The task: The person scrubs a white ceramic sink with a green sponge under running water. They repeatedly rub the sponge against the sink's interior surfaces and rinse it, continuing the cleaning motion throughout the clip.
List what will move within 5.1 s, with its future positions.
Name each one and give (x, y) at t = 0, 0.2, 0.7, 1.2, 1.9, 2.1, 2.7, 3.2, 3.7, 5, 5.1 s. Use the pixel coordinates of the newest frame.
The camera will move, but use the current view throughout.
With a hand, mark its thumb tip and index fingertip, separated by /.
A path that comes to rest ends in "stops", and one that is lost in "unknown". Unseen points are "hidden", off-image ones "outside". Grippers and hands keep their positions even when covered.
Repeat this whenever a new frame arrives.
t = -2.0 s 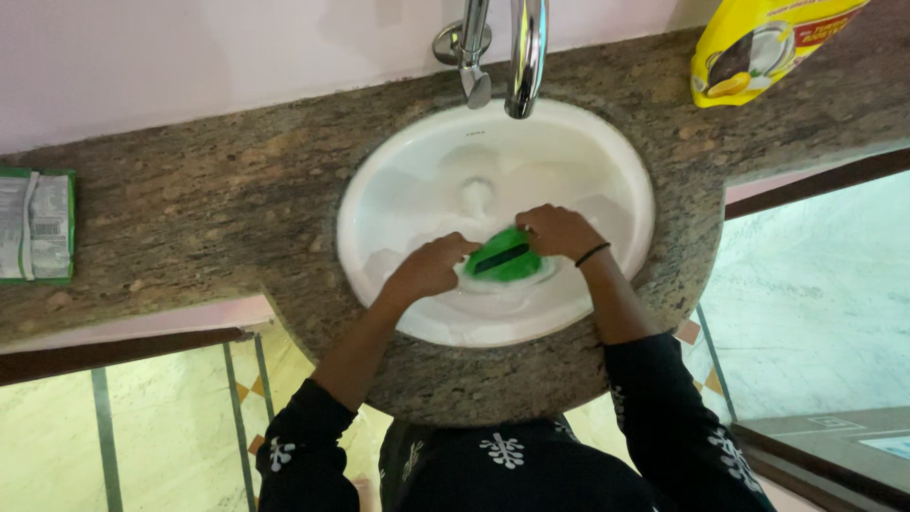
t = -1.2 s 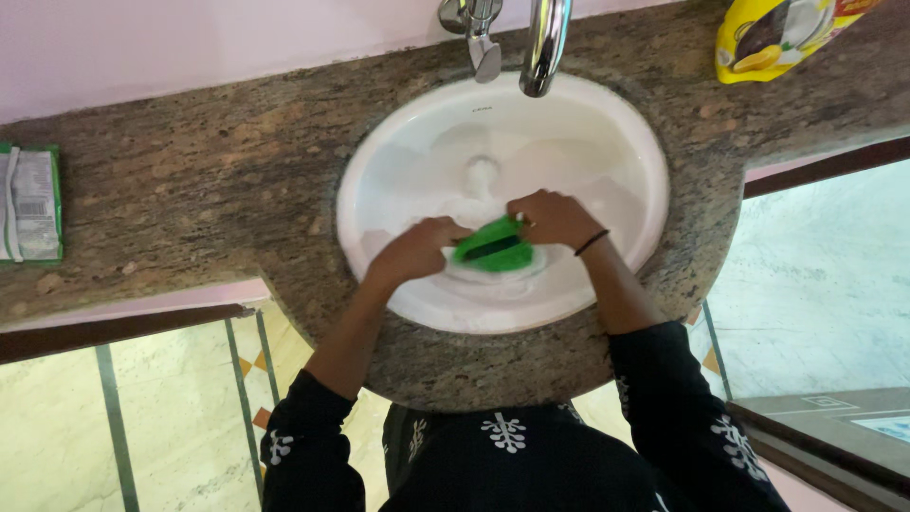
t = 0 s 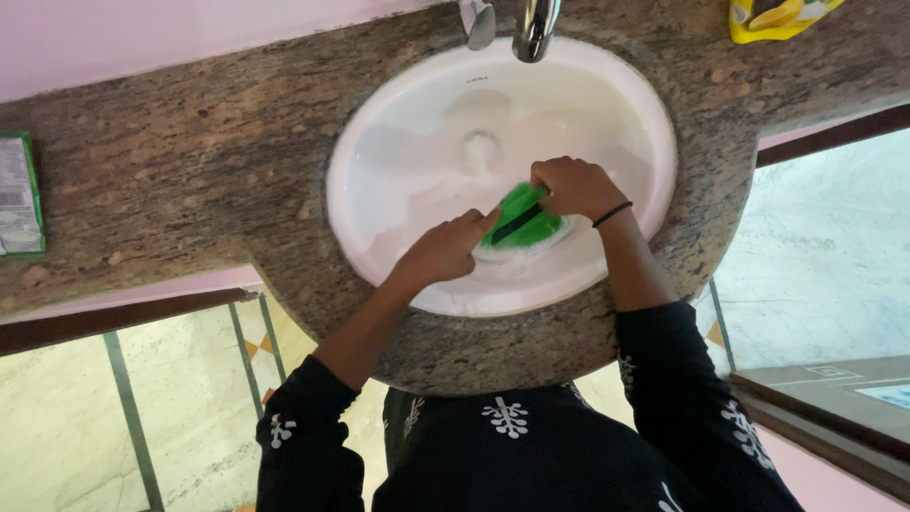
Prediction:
green scrub brush with black stripe: (519, 219) (487, 231) (487, 228) (489, 231) (518, 221) (507, 223) (495, 225) (495, 223) (486, 230) (510, 218) (528, 214)
left hand: (460, 256)/(495, 209) (434, 243)/(468, 214) (425, 240)/(464, 212) (428, 239)/(465, 220) (444, 254)/(490, 214) (439, 248)/(483, 216) (423, 244)/(471, 218) (430, 246)/(468, 211) (417, 246)/(459, 217) (435, 252)/(478, 212) (446, 259)/(492, 211)
right hand: (547, 203)/(542, 189) (517, 217)/(520, 206) (519, 213)/(509, 202) (512, 222)/(515, 204) (545, 202)/(536, 190) (534, 209)/(525, 192) (524, 209)/(511, 198) (523, 207)/(519, 196) (519, 215)/(507, 204) (544, 204)/(527, 190) (554, 199)/(542, 182)

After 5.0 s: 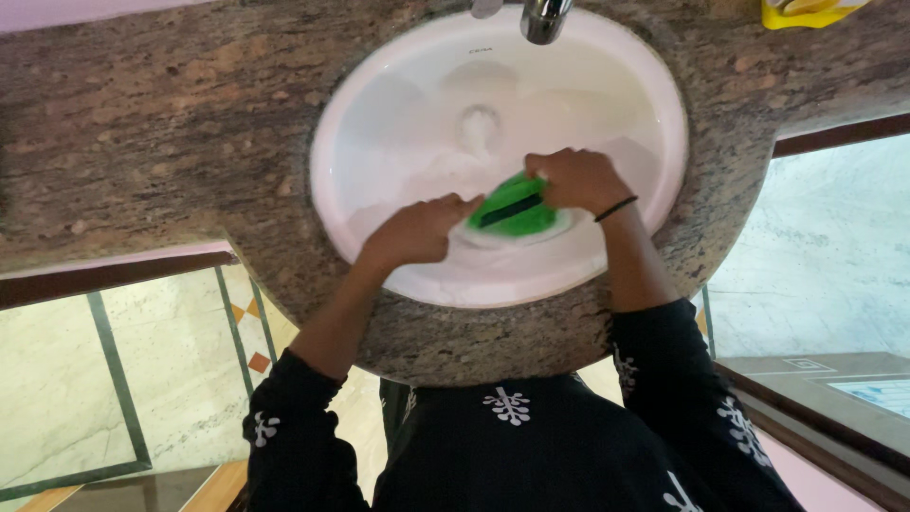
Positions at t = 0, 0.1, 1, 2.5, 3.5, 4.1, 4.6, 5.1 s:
green scrub brush with black stripe: (513, 209) (533, 206) (506, 215) (450, 235) (512, 201) (533, 133) (501, 132) (527, 205)
left hand: (432, 240)/(481, 200) (444, 249)/(495, 200) (418, 238)/(477, 216) (387, 193)/(437, 168) (381, 200)/(436, 181) (386, 205)/(439, 190) stops
right hand: (551, 196)/(534, 180) (562, 191)/(550, 172) (544, 207)/(526, 192) (476, 237)/(480, 237) (529, 210)/(537, 204) (554, 136)/(563, 124) (511, 161)/(528, 172) (551, 215)/(550, 201)

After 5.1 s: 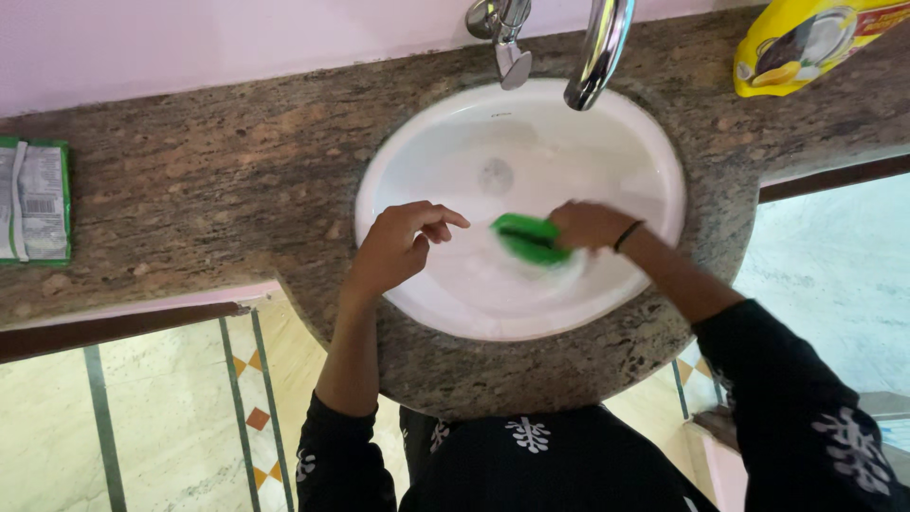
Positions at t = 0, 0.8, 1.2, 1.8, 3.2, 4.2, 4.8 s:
green scrub brush with black stripe: (533, 240) (467, 246) (465, 251) (503, 169) (552, 184) (441, 213) (469, 164)
left hand: (419, 239)/(463, 224) (419, 242)/(462, 226) (420, 243)/(463, 226) (415, 248)/(461, 232) (410, 248)/(456, 231) stops
right hand: (556, 249)/(553, 236) (494, 251)/(495, 241) (491, 254)/(463, 219) (529, 192)/(502, 170) (556, 203)/(556, 200) (455, 238)/(446, 225) (498, 193)/(498, 191)

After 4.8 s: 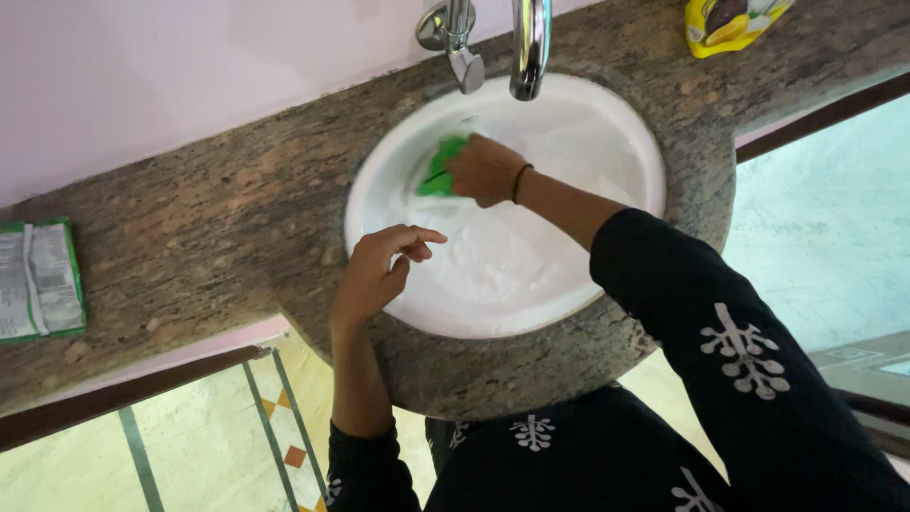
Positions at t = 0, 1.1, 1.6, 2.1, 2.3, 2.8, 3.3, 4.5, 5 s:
green scrub brush with black stripe: (445, 168) (451, 183) (495, 230) (462, 173) (466, 199) (462, 189) (468, 170) (504, 262) (451, 250)
right hand: (478, 190)/(478, 189) (459, 220)/(460, 218) (529, 234)/(542, 227) (494, 205)/(504, 207) (491, 228)/(501, 226) (487, 218)/(491, 217) (495, 179)/(502, 178) (512, 269)/(526, 270) (474, 260)/(478, 261)

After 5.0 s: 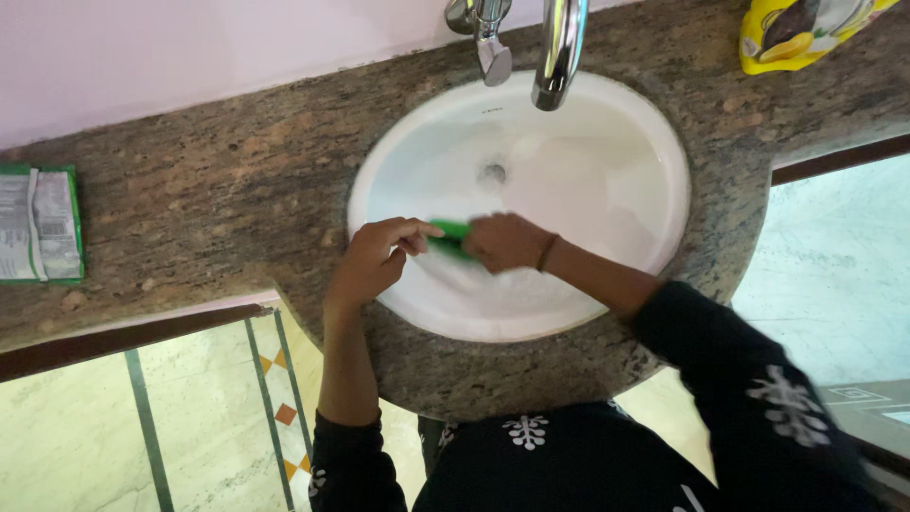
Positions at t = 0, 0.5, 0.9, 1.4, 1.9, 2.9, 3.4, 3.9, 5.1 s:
green scrub brush with black stripe: (459, 242) (454, 202) (443, 215) (586, 192) (503, 244) (574, 142) (491, 148) (439, 237) (433, 191)
right hand: (481, 255)/(486, 257) (467, 223)/(468, 220) (442, 227)/(450, 237) (596, 213)/(602, 210) (522, 265)/(525, 264) (587, 182)/(596, 180) (512, 167)/(515, 163) (480, 252)/(455, 259) (445, 223)/(437, 217)

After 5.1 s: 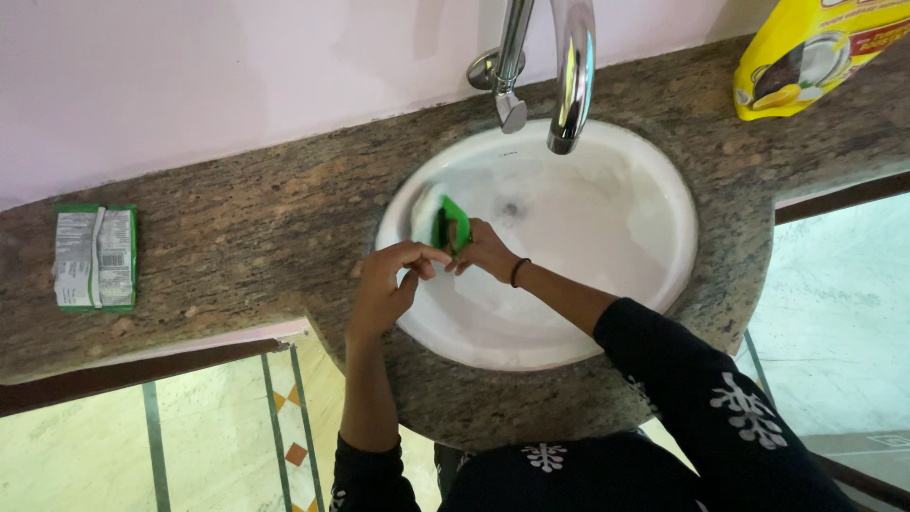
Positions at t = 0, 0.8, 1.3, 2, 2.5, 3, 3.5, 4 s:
green scrub brush with black stripe: (446, 225) (433, 229) (492, 184) (452, 207) (586, 169) (542, 237) (454, 241) (545, 303)
left hand: (410, 278)/(444, 256) (396, 271)/(421, 256) stops
right hand: (457, 255)/(450, 248) (452, 212)/(440, 240) (490, 218)/(503, 196) (464, 226)/(458, 219) (575, 209)/(584, 195) (547, 222)/(561, 239) (466, 229)/(461, 252) (553, 286)/(548, 290)

